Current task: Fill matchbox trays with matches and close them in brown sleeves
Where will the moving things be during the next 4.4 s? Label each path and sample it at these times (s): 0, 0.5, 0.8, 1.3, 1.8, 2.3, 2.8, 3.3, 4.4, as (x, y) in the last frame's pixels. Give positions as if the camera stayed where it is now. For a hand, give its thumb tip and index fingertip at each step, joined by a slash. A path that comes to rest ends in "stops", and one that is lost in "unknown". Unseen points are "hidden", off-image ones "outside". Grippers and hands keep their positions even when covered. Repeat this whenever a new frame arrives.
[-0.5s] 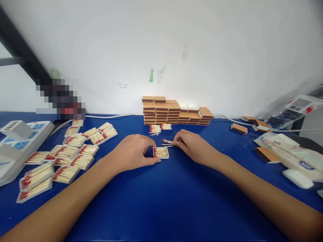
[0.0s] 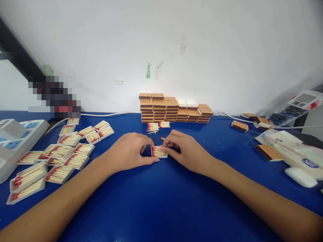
small bunch of red-tipped matches: (163, 138) (163, 138) (163, 138) (163, 138) (163, 138) (163, 138) (163, 138) (164, 139) (162, 151)
right hand: (163, 147)/(165, 149) (166, 154)/(164, 154) (165, 152)/(163, 154) (164, 155)/(160, 156) (166, 151)/(161, 151) (169, 146)/(170, 146) (168, 149)/(169, 151) (168, 144)/(168, 144) (167, 154)/(162, 157)

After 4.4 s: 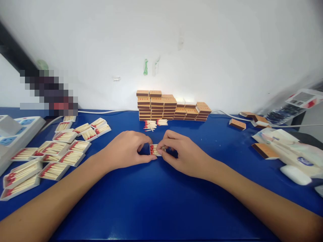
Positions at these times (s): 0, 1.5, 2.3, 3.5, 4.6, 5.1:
white matchbox tray: (157, 150) (157, 151) (158, 150) (156, 143) (154, 140) (154, 140)
brown matchbox sleeve: (202, 106) (202, 106) (202, 106) (205, 106) (170, 140) (164, 139)
left hand: (156, 156)/(150, 151) (156, 157)/(151, 152) (156, 156)/(149, 152) (154, 150)/(149, 142) (153, 146)/(148, 142) (156, 150)/(153, 141)
right hand: (163, 151)/(159, 154) (160, 152)/(156, 153) (160, 149)/(155, 149) (201, 108)/(211, 106) (171, 147)/(170, 138) (166, 149)/(165, 137)

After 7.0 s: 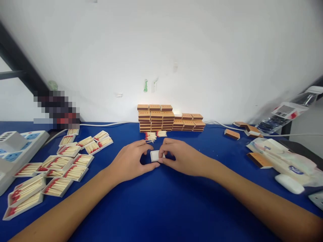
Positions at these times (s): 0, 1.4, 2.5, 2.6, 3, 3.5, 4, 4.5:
white matchbox tray: (157, 156) (169, 160) (168, 161) (167, 161) (173, 169) (164, 166) (163, 164) (165, 163)
small bunch of red-tipped matches: hidden (171, 149) (167, 160) (167, 162) hidden hidden hidden hidden
red-tipped match: hidden hidden (161, 151) (161, 151) (159, 151) (149, 143) hidden hidden
small bunch of red-tipped matches: hidden hidden hidden hidden hidden hidden (153, 141) (172, 147)
left hand: (157, 163)/(154, 151) (163, 169)/(163, 160) (163, 169)/(163, 161) (162, 169)/(163, 161) (166, 178)/(167, 169) (158, 173)/(159, 166) (157, 171)/(157, 165) (159, 171)/(160, 163)
right hand: (162, 156)/(161, 158) (176, 148)/(176, 150) (173, 158)/(174, 162) (173, 159)/(174, 163) (162, 153)/(166, 153) (151, 143)/(155, 144) (158, 142)/(159, 144) (176, 147)/(179, 150)

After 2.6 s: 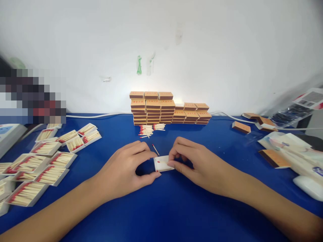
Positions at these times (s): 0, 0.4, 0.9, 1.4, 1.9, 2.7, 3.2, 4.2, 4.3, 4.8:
white matchbox tray: (164, 163) (171, 174) (158, 170) (156, 167) (160, 167) (161, 163) (159, 164) (157, 160) (158, 157) (161, 158)
red-tipped match: (155, 150) (154, 148) (143, 138) hidden hidden hidden hidden hidden hidden hidden
small bunch of red-tipped matches: hidden hidden hidden (149, 136) (171, 142) (168, 147) (162, 165) hidden hidden hidden
small bunch of red-tipped matches: hidden hidden hidden hidden hidden hidden hidden (160, 134) (163, 136) (161, 157)
left hand: (157, 170)/(159, 161) (162, 182)/(164, 171) (153, 175)/(154, 167) (152, 172)/(152, 164) (154, 172)/(156, 163) (155, 168)/(155, 159) (156, 169)/(155, 161) (154, 166)/(154, 157) (154, 164)/(153, 155) (153, 164)/(155, 154)
right hand: (171, 159)/(172, 163) (158, 150)/(164, 149) (146, 138)/(150, 139) (154, 136)/(155, 138) (175, 143)/(179, 146) (174, 146)/(175, 150) (167, 161)/(166, 163) (164, 132)/(165, 134) (165, 135)/(167, 138) (166, 154)/(167, 155)

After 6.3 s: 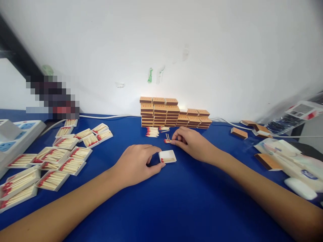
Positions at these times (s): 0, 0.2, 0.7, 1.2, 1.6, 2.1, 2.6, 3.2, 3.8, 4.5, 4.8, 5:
small bunch of red-tipped matches: (168, 141) (171, 143) (171, 141) (171, 141) (171, 141) (171, 141) (171, 141) (171, 141) (173, 143) (172, 144) (170, 157) hidden
right hand: (170, 140)/(174, 142) (176, 145)/(177, 147) (177, 147)/(176, 148) (179, 150)/(179, 153) (176, 155)/(175, 158) (177, 146)/(175, 146) (178, 146)/(178, 149) (176, 137)/(166, 137) (174, 141)/(174, 144) (175, 143)/(177, 146) (174, 152)/(175, 155) (173, 140)/(171, 142)

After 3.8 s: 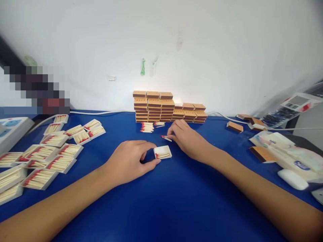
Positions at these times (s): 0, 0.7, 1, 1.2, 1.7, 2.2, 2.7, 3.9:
white matchbox tray: (163, 153) (163, 152) (162, 153) (162, 153) (162, 153) (161, 152) (158, 149) (152, 141)
small bunch of red-tipped matches: (167, 138) (166, 139) (163, 152) hidden hidden hidden hidden hidden
red-tipped match: hidden hidden hidden hidden (159, 127) (161, 132) (159, 147) hidden
left hand: (158, 159)/(157, 151) (158, 159)/(157, 151) (158, 159)/(157, 152) (158, 159)/(156, 152) (157, 160)/(156, 151) (157, 158)/(155, 152) (154, 155)/(152, 150) (149, 147)/(147, 141)
right hand: (169, 136)/(168, 140) (169, 138)/(171, 141) (168, 147)/(169, 151) (167, 135)/(165, 137) (163, 127)/(163, 129) (167, 130)/(167, 134) (160, 137)/(163, 140) (163, 130)/(158, 126)

